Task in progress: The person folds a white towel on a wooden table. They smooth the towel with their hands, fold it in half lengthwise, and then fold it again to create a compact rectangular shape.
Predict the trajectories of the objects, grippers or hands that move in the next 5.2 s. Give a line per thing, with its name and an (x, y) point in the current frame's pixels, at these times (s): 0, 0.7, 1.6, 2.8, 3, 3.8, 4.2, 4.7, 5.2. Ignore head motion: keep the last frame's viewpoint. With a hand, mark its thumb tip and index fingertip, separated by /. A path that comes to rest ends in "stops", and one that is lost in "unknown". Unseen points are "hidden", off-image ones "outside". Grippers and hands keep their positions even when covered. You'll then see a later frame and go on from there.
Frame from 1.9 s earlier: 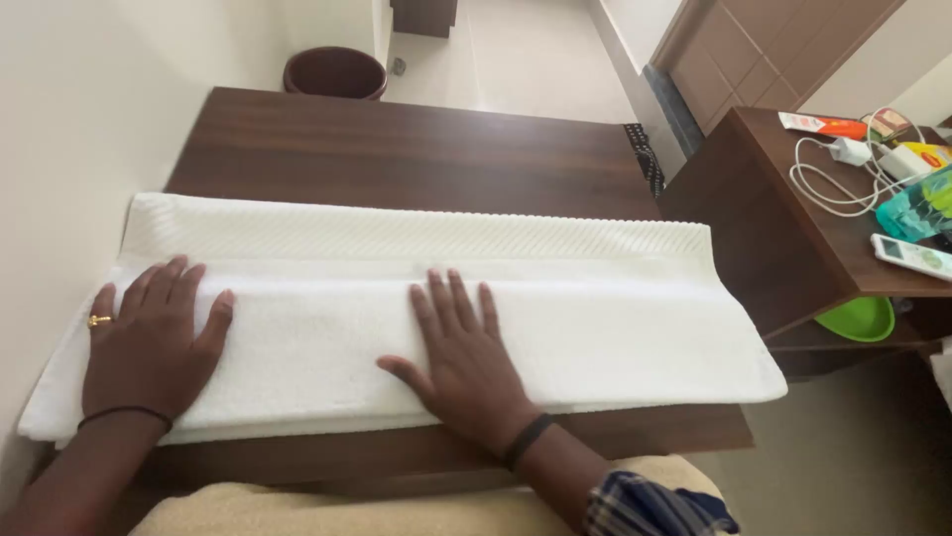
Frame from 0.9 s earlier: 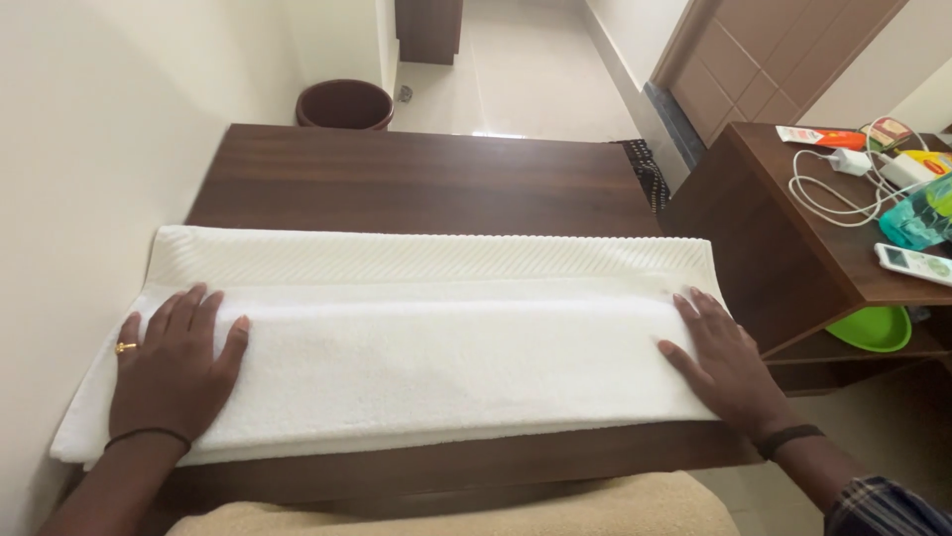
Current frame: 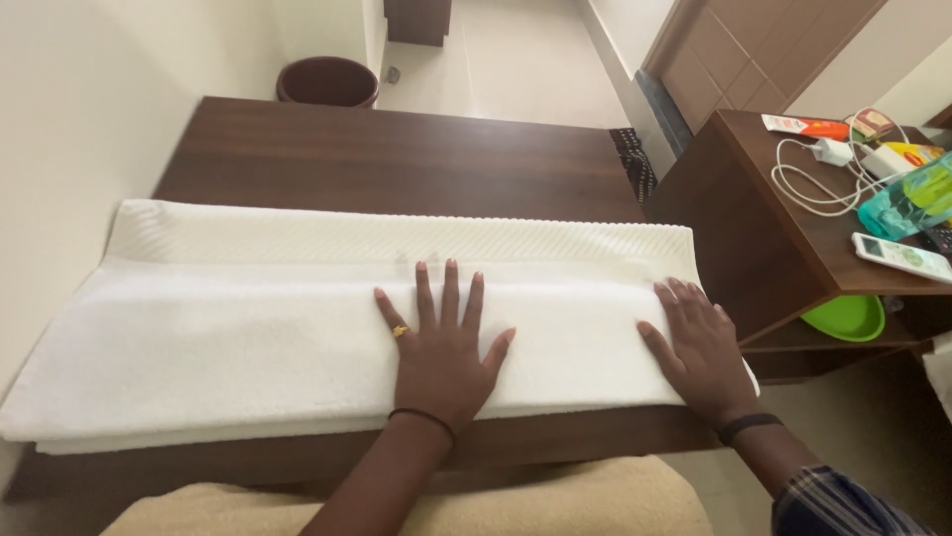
left hand: (508, 334)/(473, 273) (253, 315)/(218, 276) (150, 330)/(129, 295) (334, 426)/(353, 326) (336, 435)/(356, 342) (343, 331)/(295, 269) (205, 341)/(150, 290) stops
right hand: (647, 329)/(665, 287) (645, 327)/(660, 287) (647, 327)/(659, 287) (643, 327)/(655, 291) (645, 328)/(657, 291) (645, 328)/(657, 293) (639, 326)/(661, 282) (264, 375)/(346, 296) (407, 369)/(448, 289)

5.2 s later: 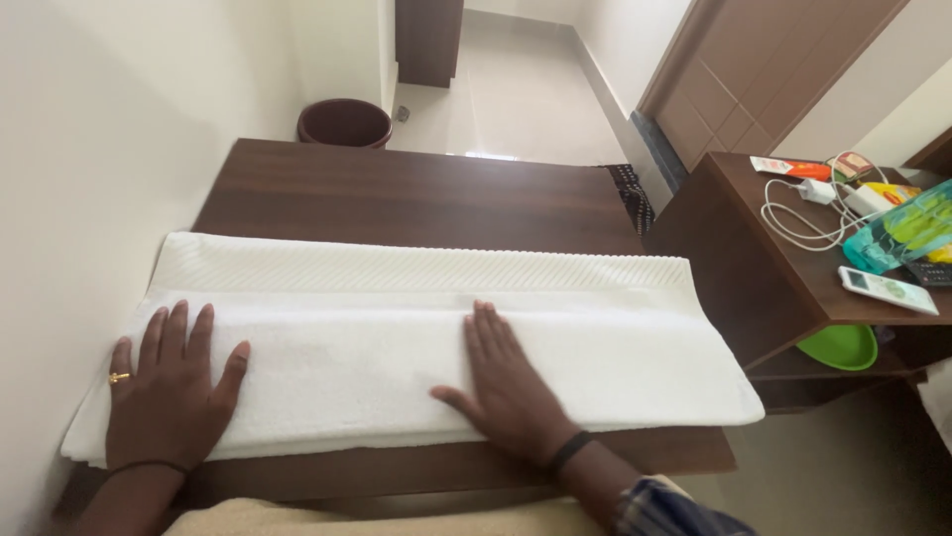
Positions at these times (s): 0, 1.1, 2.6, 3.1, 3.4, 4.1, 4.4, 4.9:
left hand: (242, 356)/(200, 312) (239, 356)/(200, 314) (374, 339)/(319, 288) (476, 356)/(443, 299) (323, 346)/(286, 300) (243, 352)/(209, 308) stops
right hand: (437, 388)/(473, 313) (628, 373)/(640, 318) (650, 355)/(658, 315) (654, 353)/(662, 314) (653, 354)/(662, 315) (653, 354)/(662, 314) (621, 315)/(670, 296) (351, 369)/(396, 296)

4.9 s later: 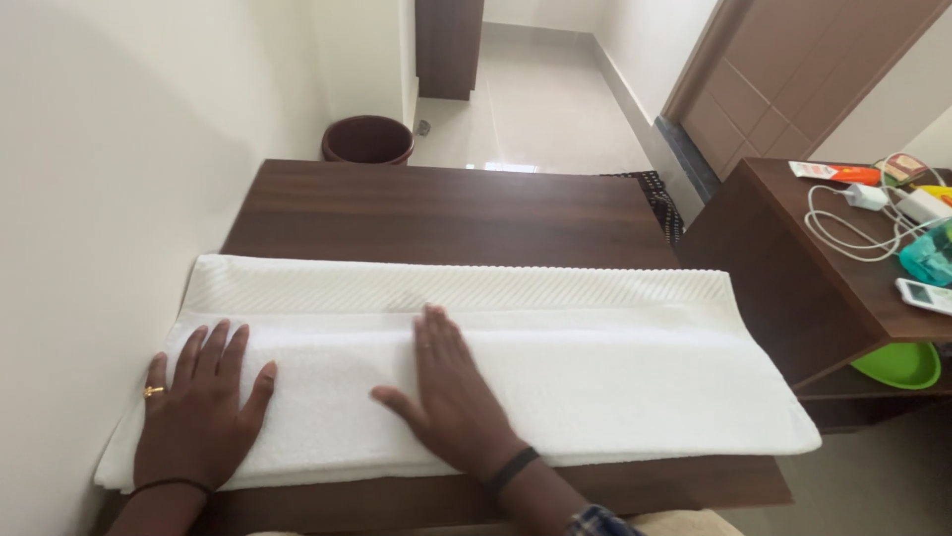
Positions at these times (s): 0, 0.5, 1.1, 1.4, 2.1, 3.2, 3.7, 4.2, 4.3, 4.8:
left hand: (269, 373)/(236, 330) (265, 374)/(232, 331) (262, 379)/(230, 335) (262, 378)/(229, 333) (563, 382)/(543, 325) (258, 273)/(275, 230) (240, 271)/(234, 273) (203, 337)/(201, 327) (182, 387)/(184, 358) (181, 459)/(185, 394)
right hand: (376, 396)/(422, 318) (642, 376)/(656, 324) (689, 382)/(698, 330) (687, 378)/(697, 330) (691, 376)/(698, 334) (682, 303)/(656, 256) (700, 281)/(693, 274) (780, 316)/(777, 302) (793, 350)/(788, 331) (783, 441)/(775, 409)

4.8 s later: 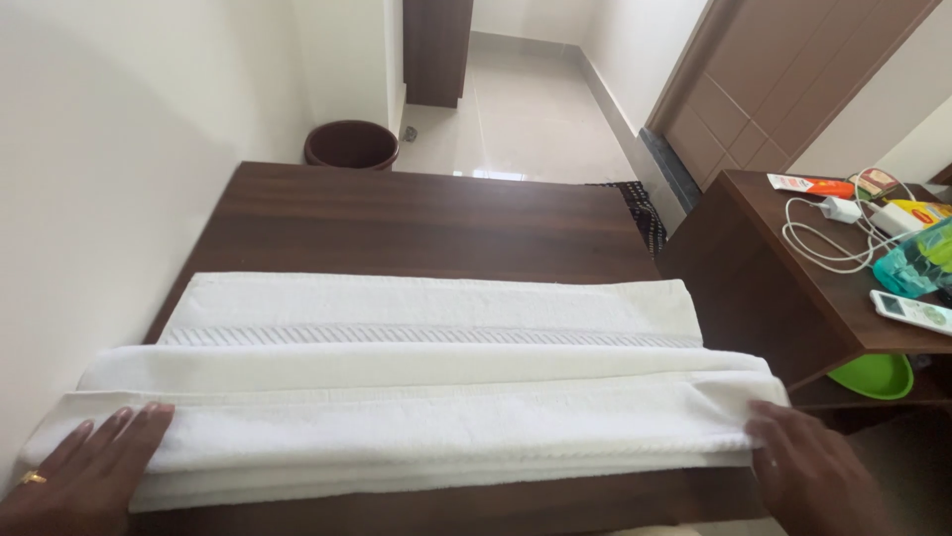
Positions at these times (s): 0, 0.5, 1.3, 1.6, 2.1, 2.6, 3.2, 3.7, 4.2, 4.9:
white towel: (424, 387) (435, 393) (429, 419) stops
left hand: (149, 476)/(155, 408) (161, 442)/(184, 382) unknown
right hand: (763, 453)/(755, 420) (754, 436)/(740, 378) outside/(771, 500) (486, 466)/(510, 379) (583, 397)/(606, 338) (673, 379)/(691, 338) (682, 374)/(701, 338) (685, 375)/(702, 343) (677, 378)/(704, 337) (333, 435)/(379, 349)

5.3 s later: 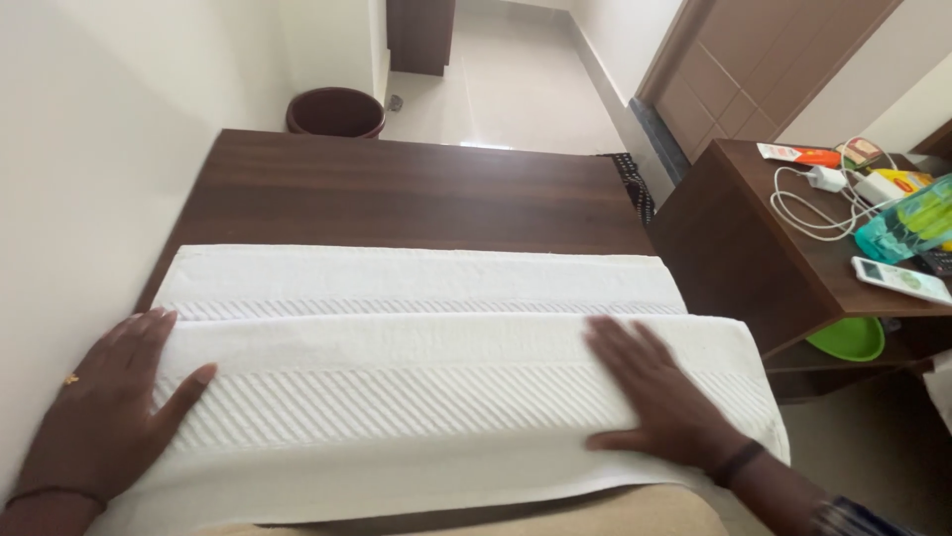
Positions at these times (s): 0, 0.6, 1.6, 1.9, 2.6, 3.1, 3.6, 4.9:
left hand: (209, 369)/(161, 315) (326, 376)/(289, 292) (266, 377)/(225, 303) (265, 374)/(223, 304) (262, 379)/(224, 307) (256, 387)/(216, 313) (257, 364)/(217, 311) (232, 312)/(203, 316)
right hand: (589, 448)/(592, 333) (642, 426)/(660, 324) (645, 427)/(662, 327) (580, 363)/(604, 301) (406, 361)/(471, 290) (624, 344)/(642, 305) (656, 323)/(669, 314) (670, 272)/(698, 315)

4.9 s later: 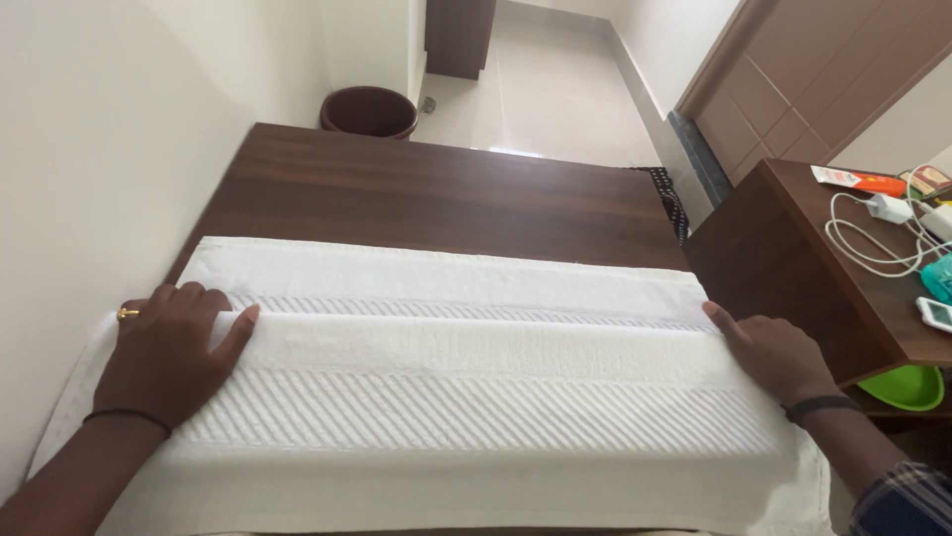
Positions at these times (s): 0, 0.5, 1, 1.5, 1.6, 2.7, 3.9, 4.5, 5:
white towel: (434, 387) (458, 392) (453, 395) (453, 393) (453, 393) (445, 392) (440, 412) stops
left hand: (250, 318)/(222, 318) (135, 388)/(95, 407) (100, 436)/(66, 430) (108, 443)/(69, 427) (108, 444)/(70, 427) (113, 417)/(70, 401) (432, 393)/(424, 323) (279, 398)/(264, 321) (332, 356)/(308, 296)
right hand: (714, 311)/(740, 360) (780, 378)/(816, 397) (791, 384)/(805, 391) (795, 367)/(804, 367) (802, 365)/(813, 368) (773, 397)/(800, 416) (618, 383)/(640, 317) (645, 365)/(668, 323) (642, 362)/(669, 327)

